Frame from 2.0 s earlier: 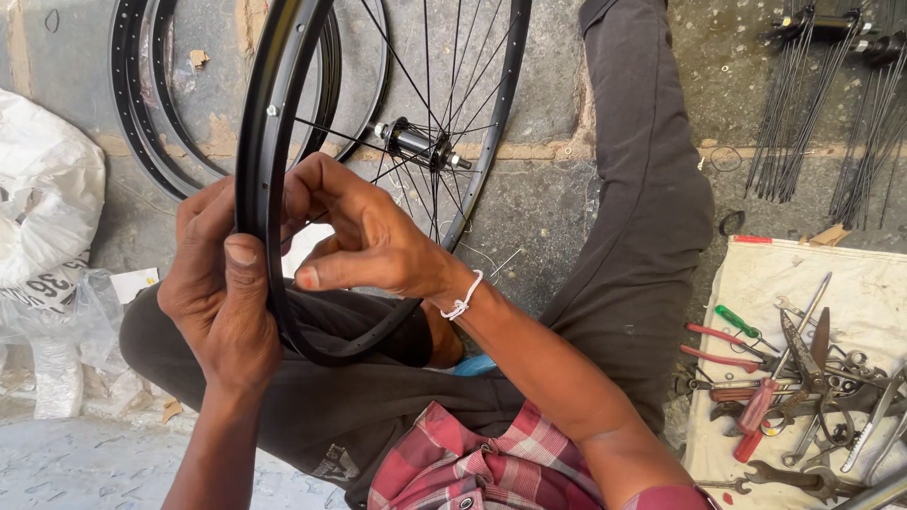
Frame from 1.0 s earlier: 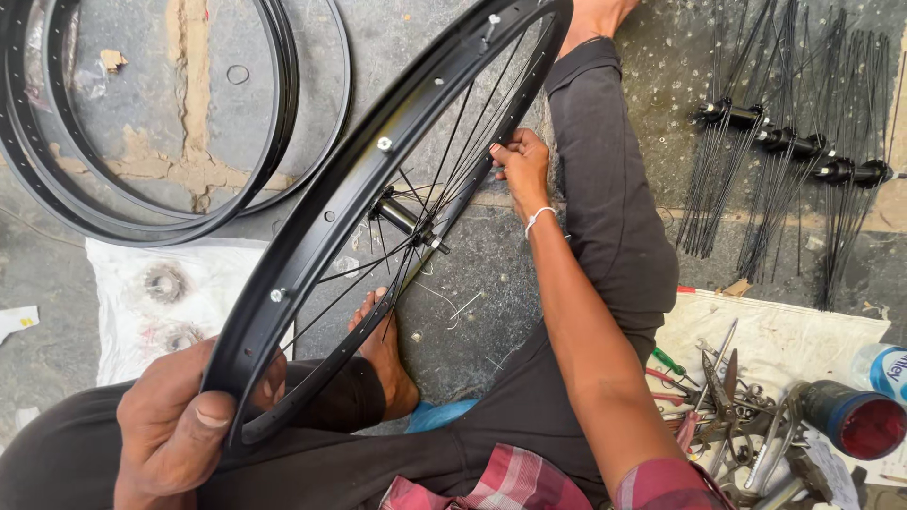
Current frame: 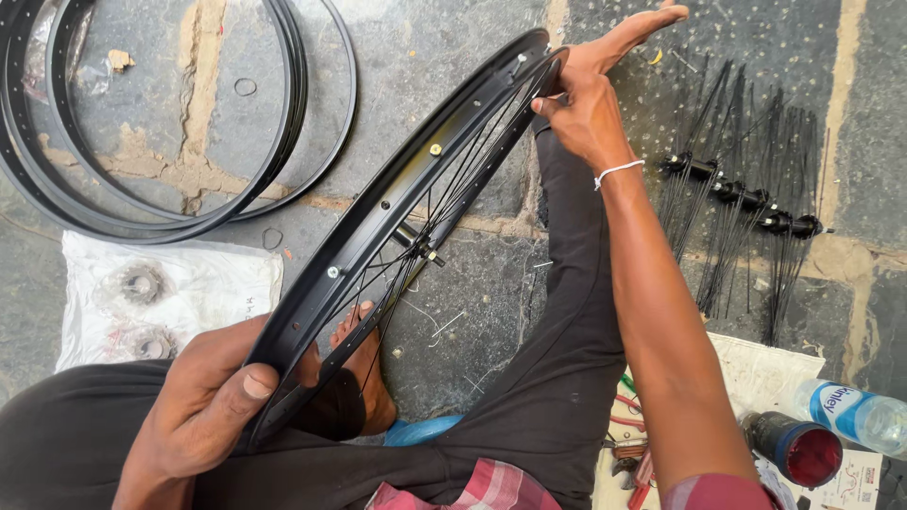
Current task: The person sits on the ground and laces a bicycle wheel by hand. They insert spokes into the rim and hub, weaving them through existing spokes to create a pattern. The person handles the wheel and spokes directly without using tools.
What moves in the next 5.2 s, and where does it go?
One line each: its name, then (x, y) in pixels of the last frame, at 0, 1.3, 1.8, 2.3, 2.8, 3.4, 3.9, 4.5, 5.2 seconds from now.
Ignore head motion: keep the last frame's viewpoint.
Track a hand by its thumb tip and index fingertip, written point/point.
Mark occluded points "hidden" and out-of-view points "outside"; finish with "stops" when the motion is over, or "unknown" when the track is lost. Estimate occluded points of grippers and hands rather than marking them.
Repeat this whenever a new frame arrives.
black spoked bicycle wheel: (408, 238) (382, 253) (374, 237) (384, 229) (386, 227) (389, 224) (389, 223) (363, 190) (361, 204)
left hand: (254, 373)/(295, 380) (258, 380)/(230, 328) (196, 378)/(208, 350) (210, 362)/(215, 337) (215, 368)/(218, 349) (213, 388)/(210, 353) (213, 370)/(220, 344) (383, 238)/(363, 214) (313, 272)/(300, 274)
right hand: (537, 97)/(539, 77) (308, 316)/(318, 327) (260, 317)/(290, 325) (265, 309)/(294, 317) (276, 318)/(298, 324) (273, 317)/(298, 324) (279, 313)/(301, 321) (220, 189)/(262, 164) (220, 218)/(264, 195)

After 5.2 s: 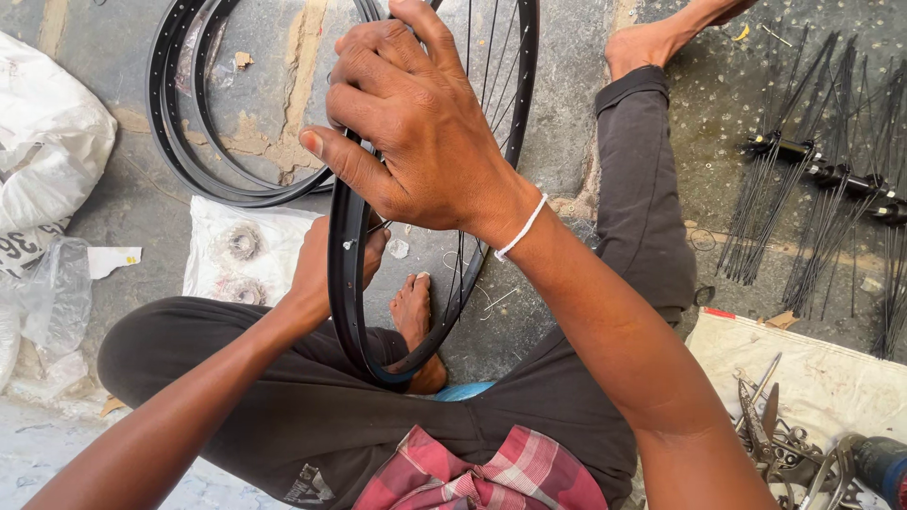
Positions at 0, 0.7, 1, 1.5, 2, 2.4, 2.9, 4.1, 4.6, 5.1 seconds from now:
black spoked bicycle wheel: (429, 163) (440, 164) (433, 176) (423, 186) (434, 159) (447, 157) (437, 180) (428, 150) (386, 172) (386, 172)
left hand: (387, 231)/(377, 233) (384, 236)/(387, 217) (400, 128)/(396, 111) (308, 156)/(374, 144) (440, 310)/(383, 237) (448, 309)/(387, 240) (451, 261)/(421, 214) (486, 234)/(455, 208) (472, 225)/(441, 208) (483, 236)/(439, 205)
right hand: (320, 139)/(353, 132) (336, 150)/(360, 139) (335, 164)/(366, 151) (352, 93)/(385, 62) (463, 245)/(454, 250) (472, 203)/(485, 209) (493, 242)/(504, 202) (680, 236)/(684, 243) (426, 213)/(402, 148) (432, 213)/(403, 154)

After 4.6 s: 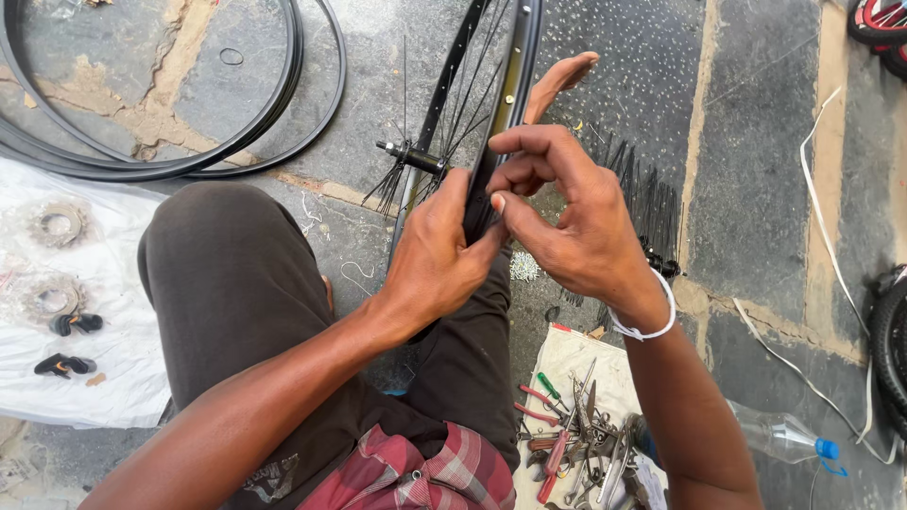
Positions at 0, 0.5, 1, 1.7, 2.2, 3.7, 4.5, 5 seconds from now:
black spoked bicycle wheel: (453, 159) (452, 159) (462, 180) (463, 179) (460, 176) (477, 122) (466, 137) (448, 138)
left hand: (511, 215)/(479, 200) (523, 224)/(488, 195) (429, 235)/(424, 187) (369, 253)/(357, 211) (370, 255)/(363, 214) (468, 197)/(455, 158) (521, 209)/(498, 179) (517, 216)/(497, 180)
right hand: (499, 197)/(499, 143) (498, 199)/(496, 147) (426, 246)/(401, 230) (379, 249)/(348, 251) (367, 256)/(349, 268) (535, 274)/(538, 278) (522, 183)/(533, 146) (516, 183)/(524, 148)

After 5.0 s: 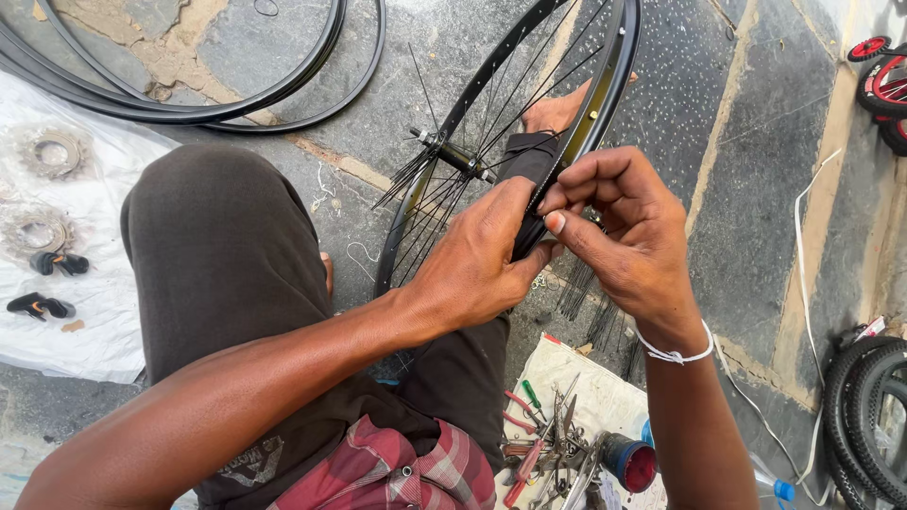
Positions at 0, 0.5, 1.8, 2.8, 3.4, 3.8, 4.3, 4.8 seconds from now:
black spoked bicycle wheel: (489, 156) (491, 163) (466, 176) (486, 175) (484, 152) (466, 137) (559, 171) (556, 165)
left hand: (551, 250)/(535, 209) (538, 234)/(527, 217) (365, 277)/(350, 228) (395, 247)/(375, 274) (499, 261)/(474, 213) (489, 248)/(467, 197) (544, 235)/(513, 149) (537, 242)/(528, 181)
right hand: (556, 217)/(572, 180) (581, 209)/(599, 181) (352, 276)/(334, 256) (428, 234)/(446, 218) (457, 222)/(445, 210) (424, 181)/(431, 175) (511, 190)/(507, 183) (497, 204)/(516, 174)

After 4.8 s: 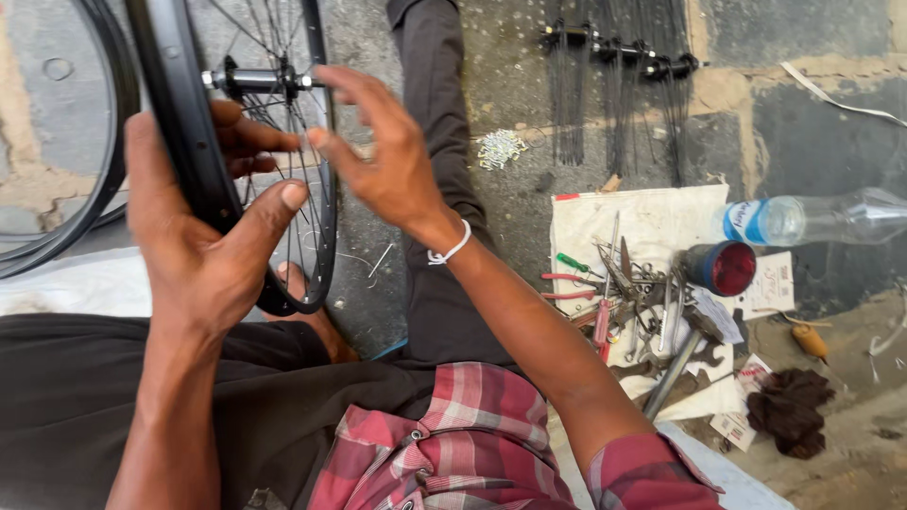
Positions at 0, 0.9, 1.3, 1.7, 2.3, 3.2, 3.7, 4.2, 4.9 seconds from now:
black spoked bicycle wheel: (248, 82) (243, 77) (238, 109) (187, 137) (188, 134) (226, 147) (245, 137) (246, 144) (249, 146)
small silver spoke nipple: hidden hidden (397, 120) (262, 177) (277, 167) hidden hidden hidden hidden
left hand: (306, 190)/(232, 125) (351, 211)/(289, 155) (348, 214)/(276, 151) (337, 216)/(265, 147) (338, 215)/(269, 145) (141, 332)/(124, 282) (123, 338)/(109, 290) (123, 341)/(113, 295) (137, 334)/(117, 295)
right hand: (323, 142)/(331, 90) (523, 161)/(529, 161) (411, 122)/(392, 112) (275, 176)/(246, 113) (283, 166)/(251, 102) (212, 327)/(150, 289) (165, 324)/(151, 310) (158, 336)/(144, 331) (197, 345)/(155, 277)

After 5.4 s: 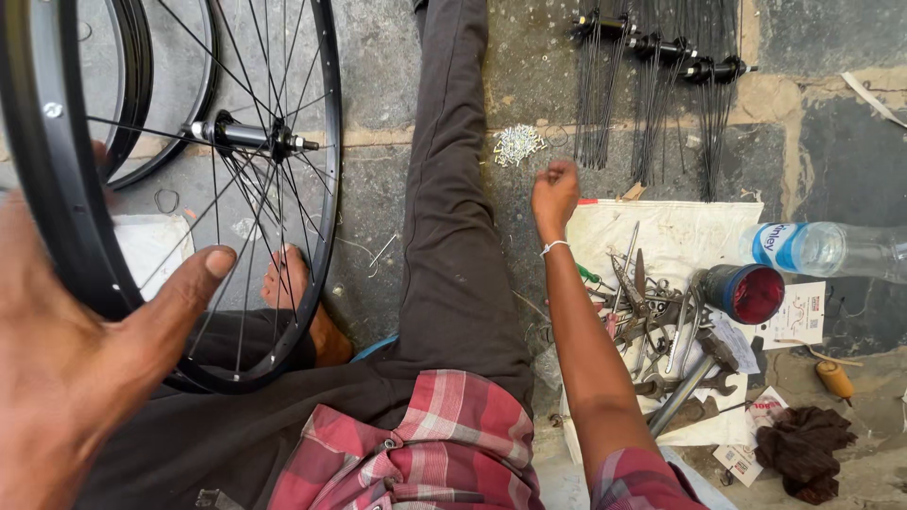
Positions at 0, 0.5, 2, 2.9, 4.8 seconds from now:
black spoked bicycle wheel: (213, 137) (256, 122) (199, 147) (255, 146) hidden
left hand: (186, 243)/(114, 203) (280, 245)/(224, 244) (338, 256)/(298, 188) (122, 343)/(105, 285) unknown
right hand: (542, 169)/(553, 164) (527, 158)/(534, 156) (295, 206)/(264, 125) (167, 335)/(129, 310) (437, 202)/(438, 193)

